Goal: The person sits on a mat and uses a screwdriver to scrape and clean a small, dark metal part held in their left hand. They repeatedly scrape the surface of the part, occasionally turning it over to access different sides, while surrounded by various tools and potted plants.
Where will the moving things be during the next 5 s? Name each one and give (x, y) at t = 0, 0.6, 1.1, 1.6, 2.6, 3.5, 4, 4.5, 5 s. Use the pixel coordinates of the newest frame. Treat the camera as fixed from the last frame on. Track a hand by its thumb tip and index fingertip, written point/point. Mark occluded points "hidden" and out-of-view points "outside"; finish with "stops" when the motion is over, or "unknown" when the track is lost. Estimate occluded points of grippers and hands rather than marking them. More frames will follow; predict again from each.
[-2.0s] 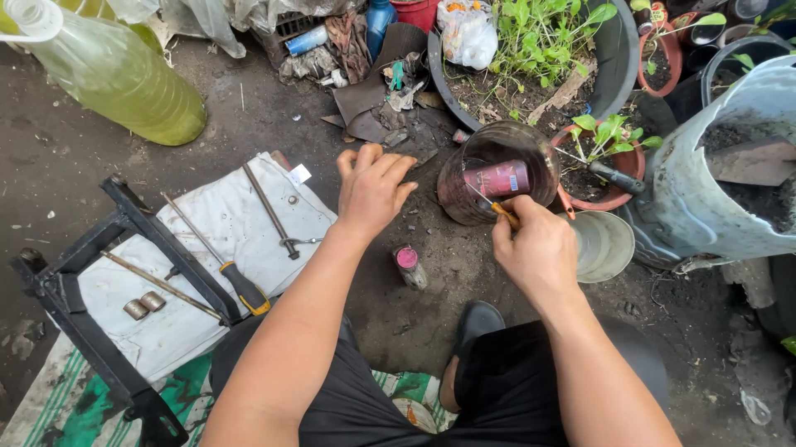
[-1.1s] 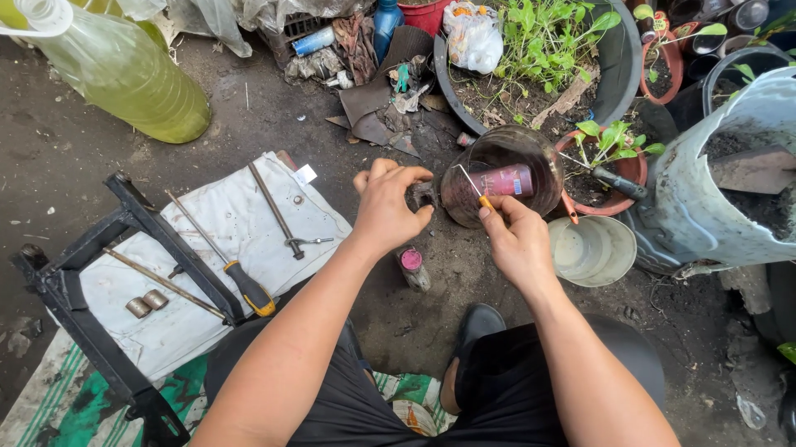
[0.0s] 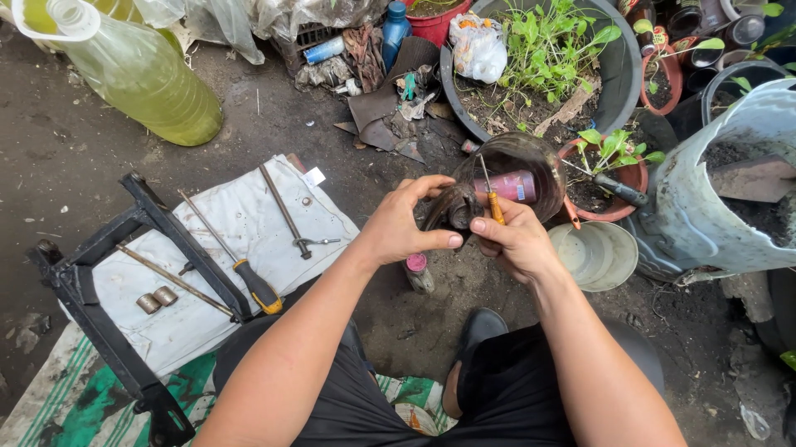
small dark metal part: (454, 210) (424, 184) (413, 176) (414, 179) (415, 180) (422, 182) (422, 182) (419, 182) (412, 177)
small yellow-handled screwdriver: (493, 195) (496, 190) (475, 204) (470, 201) (470, 201) (468, 204) (461, 217) (467, 209) (475, 210)
left hand: (460, 245)/(450, 184) (438, 207)/(421, 181) (431, 191)/(404, 172) (432, 195)/(405, 181) (430, 190)/(407, 182) (436, 195)/(414, 183) (438, 195)/(414, 180) (438, 194)/(412, 176) (433, 189)/(405, 171)
right hand: (469, 223)/(470, 201) (501, 198)/(481, 197) (479, 219)/(471, 206) (475, 215)/(467, 202) (472, 213)/(471, 195) (467, 215)/(467, 198) (461, 232)/(459, 218) (469, 223)/(469, 205) (478, 226)/(476, 206)

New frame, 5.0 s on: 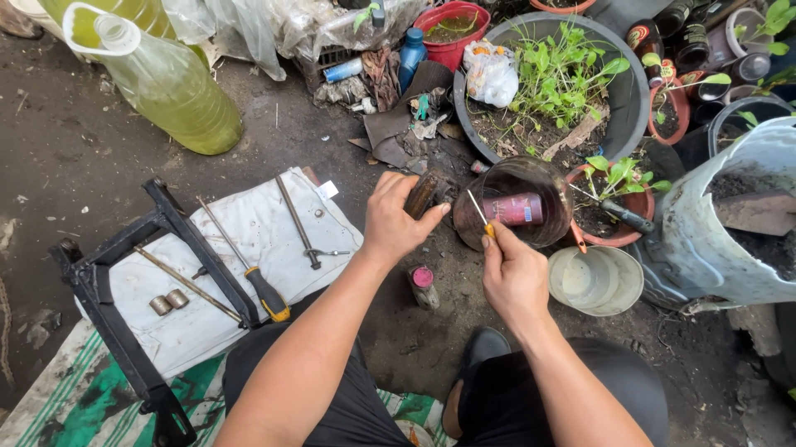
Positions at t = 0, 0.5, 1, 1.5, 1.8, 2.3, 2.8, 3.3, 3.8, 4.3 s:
small dark metal part: (427, 192) (431, 189) (434, 192) (436, 207) (424, 225) (435, 221) (441, 213) stops
small yellow-handled screwdriver: (486, 226) (482, 226) (478, 231) (473, 234) (482, 233) (475, 237) (468, 245) (478, 236) (468, 226) (464, 229)
left hand: (446, 205)/(420, 186) (447, 202)/(422, 186) (450, 205)/(431, 191) (443, 201)/(435, 201) (429, 196)/(420, 215) (435, 219)/(432, 211) (438, 221)/(438, 206) (440, 222)/(440, 208) (445, 217)/(447, 212) (439, 214)/(438, 213)
right hand: (488, 242)/(487, 223) (481, 240)/(482, 219) (478, 245)/(478, 227) (475, 251)/(474, 236) (482, 250)/(482, 236) (479, 252)/(479, 234) (469, 261)/(468, 246) (480, 253)/(479, 235) (472, 247)/(471, 219) (468, 246)/(462, 218)

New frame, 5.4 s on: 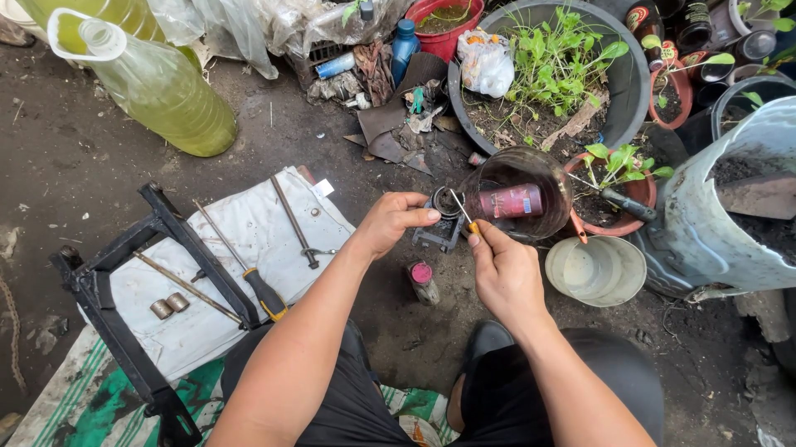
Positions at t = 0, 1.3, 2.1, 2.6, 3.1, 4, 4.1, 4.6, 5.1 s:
small dark metal part: (442, 216) (442, 203) (431, 201) (434, 205) (434, 206) (434, 199) (433, 197) (433, 194) (437, 199)
left hand: (438, 217)/(440, 209) (438, 219)/(435, 206) (430, 219)/(424, 200) (431, 216)/(428, 206) (432, 219)/(428, 208) (432, 216)/(425, 201) (429, 214)/(423, 202) (431, 212)/(423, 196) (437, 216)/(431, 201)

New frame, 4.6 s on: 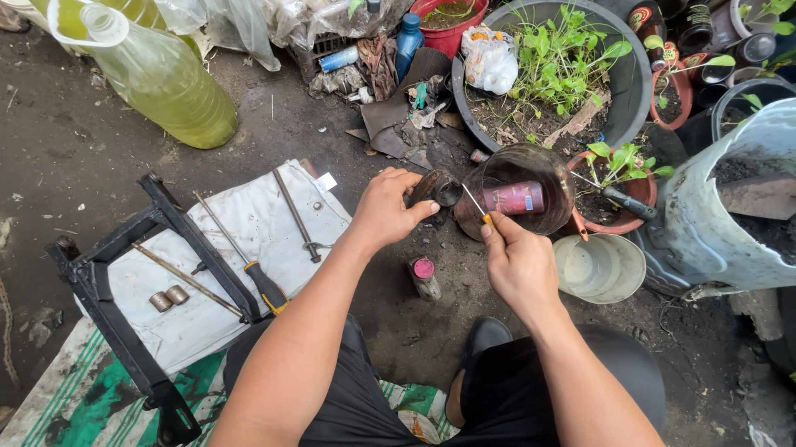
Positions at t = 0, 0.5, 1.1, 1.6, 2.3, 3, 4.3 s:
left hand: (433, 208)/(426, 192) (440, 212)/(433, 197) (438, 209)/(430, 195) (445, 209)/(437, 196) (442, 215)/(435, 188) (435, 205)/(425, 178) (440, 202)/(432, 176)

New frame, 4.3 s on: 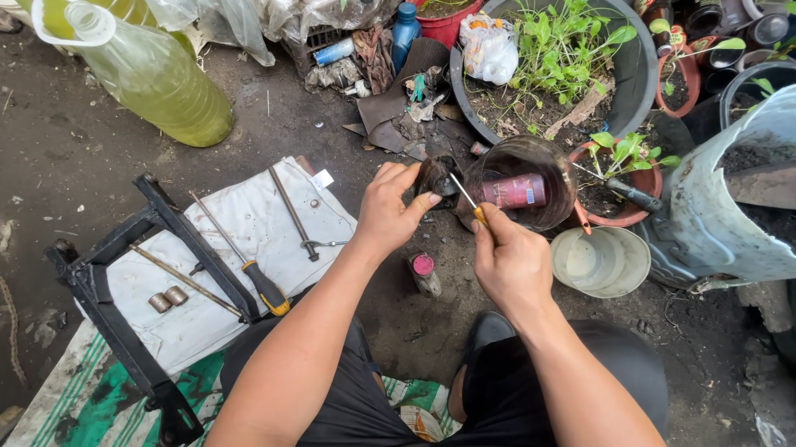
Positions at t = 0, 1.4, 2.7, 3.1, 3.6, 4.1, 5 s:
small dark metal part: (439, 181) (443, 190) (432, 186) (416, 180) (428, 191) (432, 189) (434, 186)
small yellow-handled screwdriver: (476, 210) (499, 210) (485, 214) (497, 217) (486, 208) (482, 212) (469, 219)
left hand: (438, 196)/(429, 170) (440, 206)/(433, 172) (427, 195)/(425, 168) (412, 192)/(410, 165) (425, 207)/(422, 177) (431, 206)/(426, 175) (436, 202)/(425, 173)
right hand: (477, 227)/(479, 206) (503, 229)/(499, 213) (487, 229)/(482, 216) (500, 231)/(493, 219) (490, 224)/(489, 208) (485, 228)/(484, 208) (474, 234)/(476, 210)

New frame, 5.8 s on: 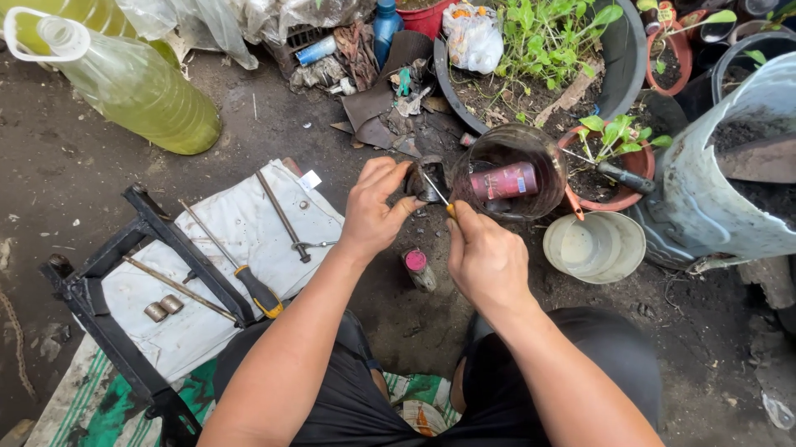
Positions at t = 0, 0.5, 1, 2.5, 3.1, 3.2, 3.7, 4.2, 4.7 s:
small yellow-handled screwdriver: (449, 207) (439, 215) (447, 208) (462, 206) (458, 206) (462, 204) (465, 200) (461, 198) (458, 209)
left hand: (426, 197)/(411, 163) (424, 197)/(411, 162) (420, 191)/(407, 159) (424, 195)/(406, 165) (425, 203)/(412, 174) (427, 204)/(414, 176) (420, 204)/(412, 185) (424, 209)/(416, 195) (427, 203)/(412, 180)
right hand: (452, 222)/(455, 201) (441, 231)/(443, 211) (451, 225)/(450, 208) (468, 225)/(469, 204) (467, 224)/(465, 204) (472, 222)/(468, 203) (469, 216)/(472, 199) (466, 209)/(467, 195) (461, 224)/(462, 215)

